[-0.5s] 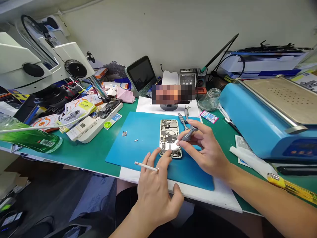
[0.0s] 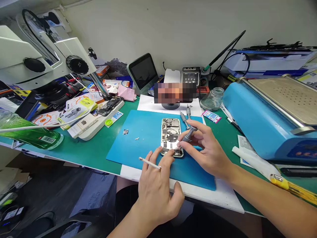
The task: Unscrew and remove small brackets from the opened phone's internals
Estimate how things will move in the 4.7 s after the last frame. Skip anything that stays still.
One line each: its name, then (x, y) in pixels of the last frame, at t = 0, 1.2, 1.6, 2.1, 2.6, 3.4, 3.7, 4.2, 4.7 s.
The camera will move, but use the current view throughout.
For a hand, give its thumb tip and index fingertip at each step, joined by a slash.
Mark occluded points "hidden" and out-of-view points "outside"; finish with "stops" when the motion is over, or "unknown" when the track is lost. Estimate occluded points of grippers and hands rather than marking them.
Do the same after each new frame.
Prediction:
grey precision screwdriver: (187, 136) (190, 134) (194, 139) (181, 147) (181, 148) (194, 135) (199, 131) (200, 129) (208, 122)
white cigarette: (150, 163) (149, 162) (150, 162) (150, 162) (150, 162) (147, 157) (158, 149) (162, 139) (157, 154)
left hand: (172, 181)/(176, 154) (171, 178)/(177, 157) (171, 178)/(177, 158) (171, 178)/(177, 156) (171, 177)/(177, 157) (171, 176)/(176, 156) (181, 166)/(184, 151) (181, 157)/(184, 151) (180, 169)/(186, 160)
right hand: (182, 143)/(184, 121) (184, 140)/(187, 119) (193, 138)/(187, 138) (174, 149)/(182, 153) (177, 147)/(180, 153) (188, 135)/(188, 141) (192, 130)/(195, 138) (192, 128)/(189, 130) (201, 120)/(193, 114)

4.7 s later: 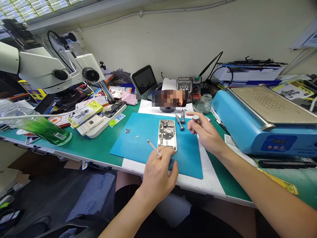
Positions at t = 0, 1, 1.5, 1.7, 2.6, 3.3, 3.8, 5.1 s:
grey precision screwdriver: (196, 121) (192, 123) (189, 128) (190, 126) (190, 127) (190, 127) (193, 124) (196, 121)
white cigarette: (154, 148) (161, 153) (159, 151) (158, 151) (159, 151) (159, 151) (153, 147) (147, 128)
left hand: (173, 160)/(178, 152) (178, 162)/(180, 154) (177, 162)/(179, 155) (177, 161)/(180, 155) (177, 161)/(179, 154) (177, 161)/(179, 154) (174, 160)/(177, 154) (169, 139)/(173, 137)
right hand: (190, 119)/(184, 115) (187, 124)/(185, 116) (187, 130)/(183, 115) (187, 130)/(184, 115) (186, 130)/(183, 115) (187, 129)/(184, 114) (188, 127)/(187, 112) (191, 120)/(199, 106)

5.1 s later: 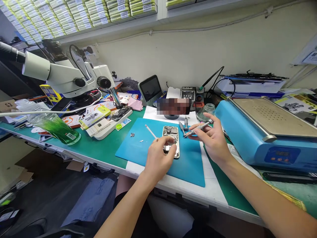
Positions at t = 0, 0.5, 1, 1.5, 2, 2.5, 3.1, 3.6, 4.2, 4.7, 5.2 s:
grey precision screwdriver: (198, 128) (193, 132) (192, 132) (196, 131) (197, 134) stops
right hand: (193, 127)/(202, 114) (189, 130)/(197, 119) (188, 131)/(195, 120) (192, 131)/(201, 118) (191, 137)/(202, 122) (191, 137)/(201, 122) stops

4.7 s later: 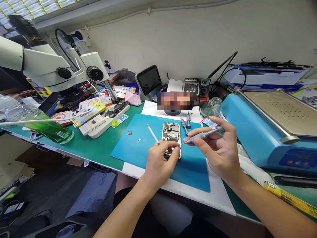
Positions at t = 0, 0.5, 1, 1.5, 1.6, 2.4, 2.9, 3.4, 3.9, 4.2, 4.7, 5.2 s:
grey precision screwdriver: (203, 135) (202, 135) (202, 136) (202, 135) (202, 136) (202, 135) (202, 135) (202, 135) (202, 135) (202, 135) (197, 134) (188, 132)
white cigarette: (153, 134) (153, 134) (153, 134) (153, 134) (153, 135) (153, 134) (153, 134) (153, 134) (153, 134) (153, 134) (147, 158) (158, 155)
left hand: (177, 147)/(182, 148) (177, 147)/(181, 148) (176, 147)/(181, 149) (176, 146)/(181, 148) (176, 146)/(181, 148) (176, 147)/(181, 149) (177, 147)/(181, 149) (177, 147)/(181, 149) (176, 147)/(180, 147) (175, 145)/(180, 146) (167, 173)/(173, 162) (171, 177)/(176, 157)
right hand: (195, 139)/(209, 119) (195, 139)/(208, 120) (195, 139)/(209, 120) (195, 140)/(208, 120) (194, 140)/(208, 120) (195, 139)/(208, 119) (195, 139)/(208, 120) (194, 140)/(206, 120) (195, 139)/(207, 118) (195, 138)/(207, 117) (190, 138)/(201, 120) (183, 137)/(189, 118)

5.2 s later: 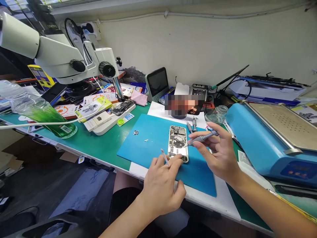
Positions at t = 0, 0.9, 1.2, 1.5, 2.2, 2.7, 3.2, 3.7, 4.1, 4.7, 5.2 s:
grey precision screwdriver: (202, 138) (191, 142) (189, 144) (187, 144) (184, 150) (185, 148) stops
left hand: (179, 181)/(184, 161) (177, 182)/(184, 166) stops
right hand: (195, 143)/(204, 125) (187, 147)/(191, 129) (185, 148)/(188, 130) (185, 148)/(187, 131) (184, 154)/(185, 140) (184, 152)/(186, 137) stops

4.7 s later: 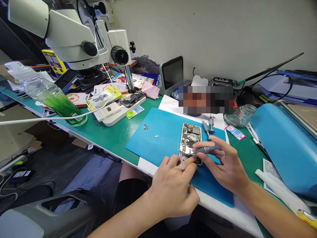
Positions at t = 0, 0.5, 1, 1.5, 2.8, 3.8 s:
grey precision screwdriver: (205, 149) (203, 150) (204, 150) (205, 150) (217, 145) (215, 150)
white cigarette: (182, 160) (182, 160) (182, 160) (182, 160) (165, 141) (169, 141)
left hand: (190, 185)/(195, 170) (190, 186)/(196, 170) (190, 186)/(196, 170) (190, 185)/(195, 171) (188, 160)/(191, 155) (187, 161)/(195, 165)
right hand: (200, 154)/(209, 137) (200, 154)/(208, 137) (200, 154)/(210, 138) (201, 153)/(212, 137) (214, 145)/(224, 125) (212, 152)/(220, 130)

